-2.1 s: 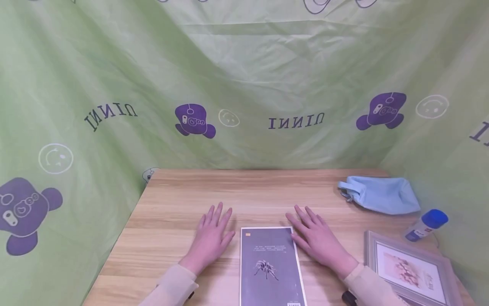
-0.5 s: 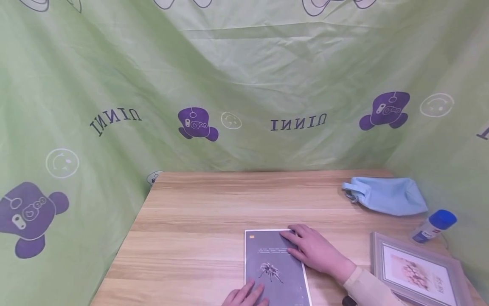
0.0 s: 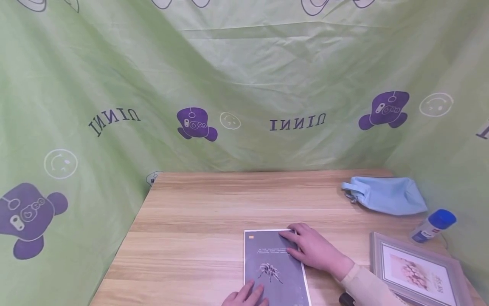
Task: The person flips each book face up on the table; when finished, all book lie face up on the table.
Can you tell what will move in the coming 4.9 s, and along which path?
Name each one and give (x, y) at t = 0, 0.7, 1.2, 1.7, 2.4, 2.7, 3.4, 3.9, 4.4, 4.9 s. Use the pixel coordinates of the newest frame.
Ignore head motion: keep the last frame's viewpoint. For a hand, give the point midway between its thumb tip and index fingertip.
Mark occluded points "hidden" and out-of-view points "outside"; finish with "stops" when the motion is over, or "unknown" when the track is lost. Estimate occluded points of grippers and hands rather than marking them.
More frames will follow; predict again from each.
paperback book with BK cover: (275, 269) (275, 269) (273, 268) (270, 267) (269, 264) (270, 263) (268, 256) (259, 244) (258, 239) (260, 238)
left hand: outside outside outside outside outside outside (241, 289) (226, 262) (217, 249) (219, 243)
right hand: (284, 242) (289, 238) (290, 237) (289, 240) (291, 237) (293, 236) (293, 227) (296, 220) stops

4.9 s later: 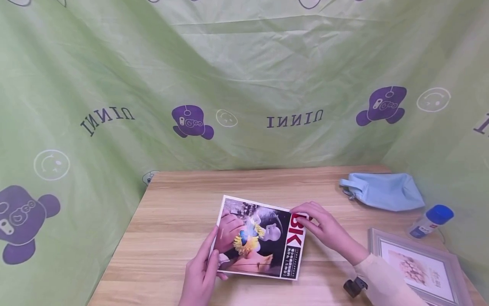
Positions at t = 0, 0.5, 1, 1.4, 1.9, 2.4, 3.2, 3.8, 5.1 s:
left hand: (216, 243) (221, 236) (228, 233) (233, 240) (234, 243) (235, 244) (249, 224) (256, 219) (245, 232)
right hand: (295, 218) (293, 219) (289, 224) (288, 231) (289, 232) (290, 233) (269, 253) (259, 271) (286, 247)

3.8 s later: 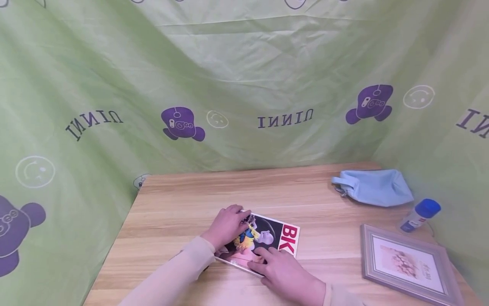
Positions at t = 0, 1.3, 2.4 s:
left hand: (249, 220) (239, 233) (247, 250)
right hand: (254, 273) (280, 247) (280, 235)

